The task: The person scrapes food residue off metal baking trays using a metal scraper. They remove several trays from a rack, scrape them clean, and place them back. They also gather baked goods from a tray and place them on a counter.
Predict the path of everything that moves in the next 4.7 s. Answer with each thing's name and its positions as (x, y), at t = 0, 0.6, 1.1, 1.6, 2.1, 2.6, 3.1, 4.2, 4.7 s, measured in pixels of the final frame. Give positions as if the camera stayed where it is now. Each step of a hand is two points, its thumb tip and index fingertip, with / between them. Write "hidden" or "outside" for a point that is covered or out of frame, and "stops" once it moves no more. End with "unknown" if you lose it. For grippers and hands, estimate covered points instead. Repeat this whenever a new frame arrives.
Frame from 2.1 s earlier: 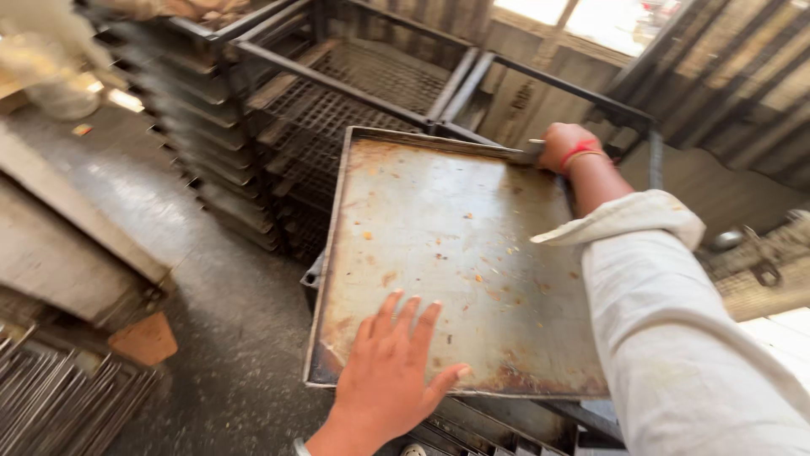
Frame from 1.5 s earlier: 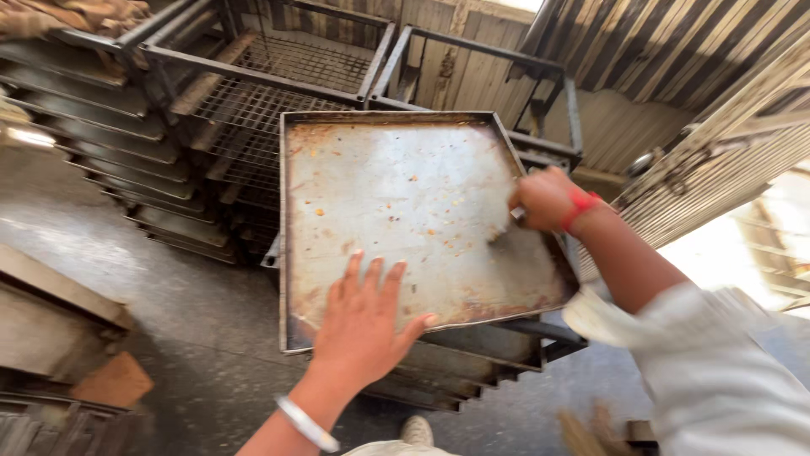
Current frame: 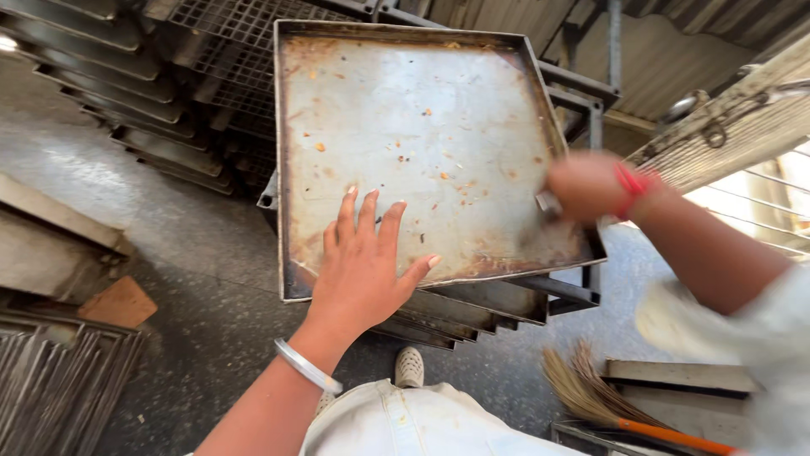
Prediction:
metal scraper: (537, 218) (425, 87) (420, 72) (441, 243) (403, 38) (439, 155) (446, 65) (411, 264) (365, 148)
square metal baking tray with small crumbs: (418, 158) (400, 163) (407, 171) (424, 160) (413, 169) (415, 161) (422, 166) (434, 153) (433, 150)
left hand: (430, 260)/(394, 204) (428, 266)/(398, 208) (431, 260)/(394, 205) (351, 199)/(286, 160) (358, 211)/(292, 160) (362, 215)/(297, 167) (359, 211)/(298, 163) (338, 192)/(298, 159) (322, 180)/(291, 153)
right hand: (550, 226)/(544, 204) (435, 115)/(456, 88) (431, 95)/(446, 67) (451, 238)/(451, 224) (413, 57)/(427, 33) (451, 165)/(458, 147) (453, 83)/(469, 61) (427, 265)/(434, 252) (382, 167)/(393, 145)

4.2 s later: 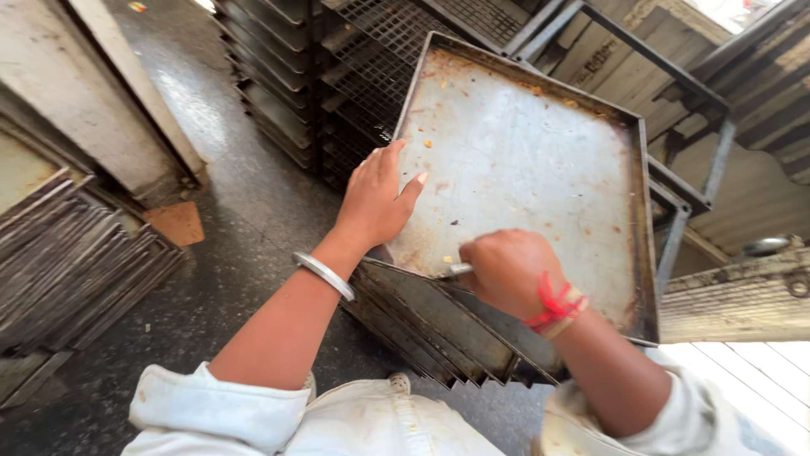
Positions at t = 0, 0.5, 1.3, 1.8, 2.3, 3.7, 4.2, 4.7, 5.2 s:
metal scraper: (458, 270) (455, 155) (428, 99) (430, 80) (430, 79) (436, 64) (445, 93) (471, 201) (476, 56)
square metal baking tray with small crumbs: (519, 177) (520, 174) (520, 178) (515, 188) (517, 185) (514, 173) (504, 173) (524, 161) (516, 169)
left hand: (422, 181)/(398, 141) (413, 164)/(395, 133) (415, 196)/(382, 134) (415, 201)/(381, 151) (421, 210)/(381, 153) (417, 205)/(383, 152) stops
right hand: (474, 276)/(483, 267) (464, 176)/(480, 160) (438, 121)/(452, 105) (436, 109)/(454, 85) (438, 106)/(454, 85) (448, 83)/(458, 69) (454, 111)/(474, 91) (492, 209)/(501, 207) (485, 77)/(494, 67)

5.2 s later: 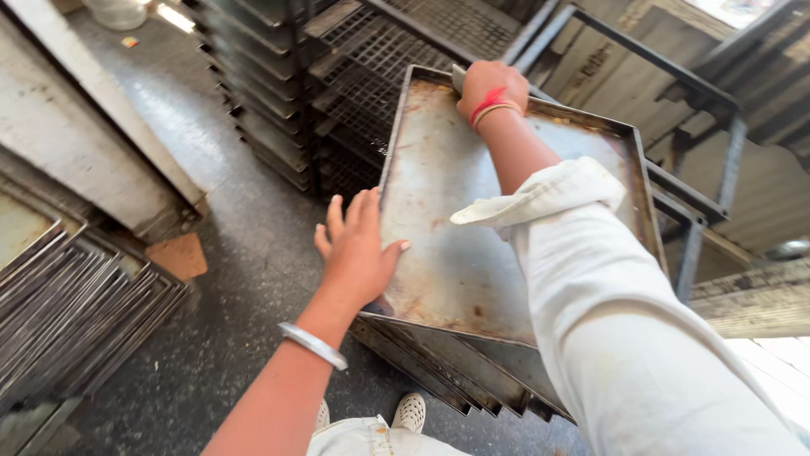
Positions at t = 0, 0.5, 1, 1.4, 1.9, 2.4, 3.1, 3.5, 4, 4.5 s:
metal scraper: (459, 80) (545, 129) (591, 179) (675, 202) (670, 275) outside outside outside outside outside
square metal baking tray with small crumbs: (506, 203) (494, 212) (496, 212) (509, 186) (489, 197) (524, 381) outside outside outside outside
left hand: (405, 246)/(372, 191) (395, 243)/(365, 188) (407, 242)/(368, 188) (411, 227)/(377, 181) (371, 249)/(368, 196) (388, 353)/(399, 346) outside outside outside outside
right hand: (470, 101)/(479, 88) (537, 145)/(555, 133) (582, 183)/(594, 180) (649, 219)/(667, 210) (660, 283)/(678, 287) outside outside outside outside outside

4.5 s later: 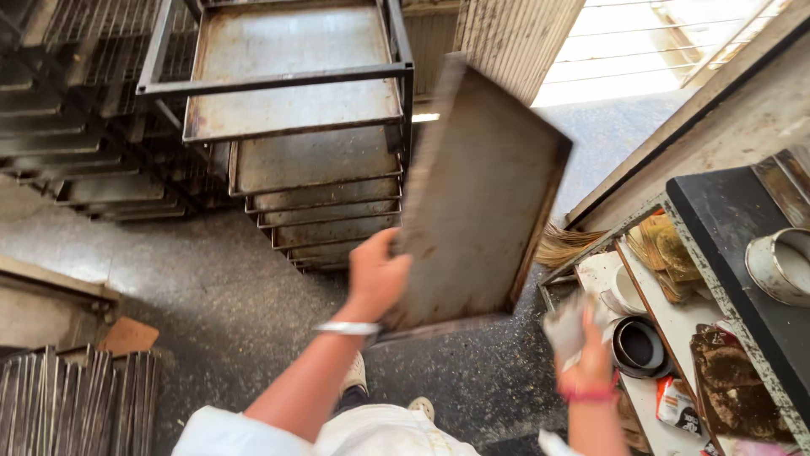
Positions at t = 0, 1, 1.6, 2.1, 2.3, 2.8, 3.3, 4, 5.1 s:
metal scraper: (568, 326) (482, 302) (428, 152) (429, 251) (426, 241) (466, 276) (533, 300) (534, 281) (481, 257)
square metal baking tray with small crumbs: (475, 209) (348, 232) (317, 149) (321, 144) (321, 144) (321, 144) (321, 144) hidden hidden
square metal baking tray with orange scraps: (316, 158) (316, 158) (316, 158) (316, 158) (316, 158) (320, 128) (350, 215) (366, 229) (285, 79)
left hand: (402, 255)/(407, 232) (253, 271)/(257, 269) (202, 141)/(233, 156) (281, 221)/(295, 233) (306, 193)/(314, 209) (306, 161)/(308, 163) (322, 269)/(327, 271) (319, 375)/(316, 370) (335, 197)/(352, 214)
right hand: (590, 313)/(583, 300) (486, 276)/(468, 275) (442, 134)/(432, 129) (445, 233)/(440, 229) (438, 228)/(436, 225) (486, 268)/(482, 264) (547, 290)/(539, 283) (545, 268)/(532, 262) (492, 242)/(492, 237)

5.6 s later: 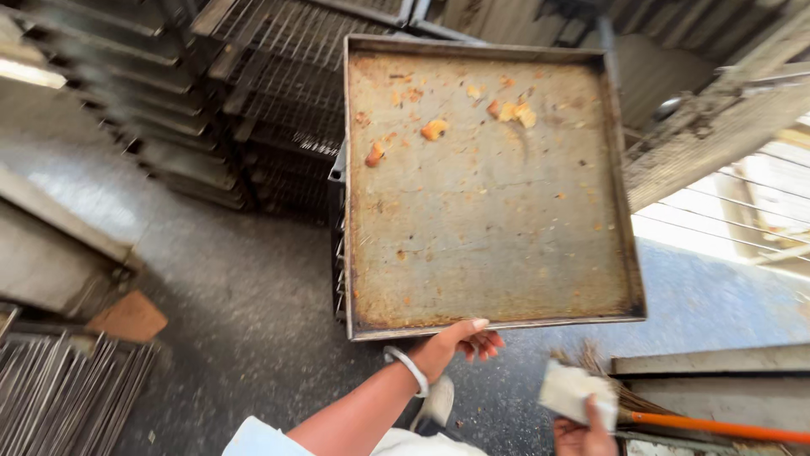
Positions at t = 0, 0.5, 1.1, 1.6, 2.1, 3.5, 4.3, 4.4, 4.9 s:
metal scraper: (577, 394) (753, 251) (652, 203) (608, 251) (568, 243) (551, 230) (494, 61) (492, 49) (517, 109)
square metal baking tray with orange scraps: (487, 184) (517, 186) (544, 174) (505, 186) (476, 183) (486, 165) (483, 169) (485, 171) (483, 162)
left hand: (478, 323)/(496, 347) (506, 307)/(528, 324) (513, 284)/(529, 310) (590, 328)/(563, 339) (518, 284)/(500, 275) (523, 271)/(504, 250) (518, 270)/(495, 253) (510, 266)/(487, 252) (511, 263)/(490, 250)
right hand: (592, 394)/(589, 381) (786, 248)/(770, 234) (671, 203)/(661, 189) (641, 256)/(606, 245) (585, 242)/(567, 233) (573, 234)/(569, 228) (502, 75)/(505, 57) (498, 67)/(507, 47) (530, 113)/(520, 106)

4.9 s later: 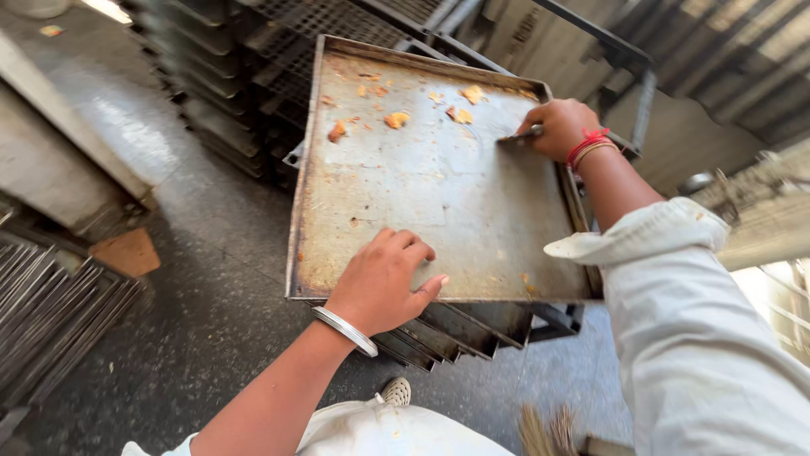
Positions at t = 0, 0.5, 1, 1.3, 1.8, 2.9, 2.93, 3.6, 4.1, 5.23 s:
metal scraper: (519, 136) (573, 279) (494, 234) (472, 167) (467, 95) (473, 111) (475, 113) (505, 264) (452, 190) (454, 103)
square metal baking tray with orange scraps: (437, 171) (442, 169) (442, 165) (434, 163) (430, 169) (421, 176) (422, 178) (440, 179) (441, 164) (439, 166)
left hand: (439, 281)/(427, 262) (465, 317)/(428, 273) (460, 303)/(429, 275) (455, 307)/(428, 277) (456, 313)/(420, 288) (450, 316)/(414, 288) (450, 316)/(414, 288) (392, 312)/(360, 291) (411, 302)/(363, 280) (410, 306)/(362, 286)
right hand: (531, 142)/(522, 133) (581, 287)/(565, 274) (513, 244)/(504, 234) (486, 173)/(483, 164) (481, 107)/(475, 86) (478, 117)/(486, 107) (480, 120)/(487, 110) (511, 266)/(508, 262) (469, 196)/(472, 194) (469, 112)/(463, 95)

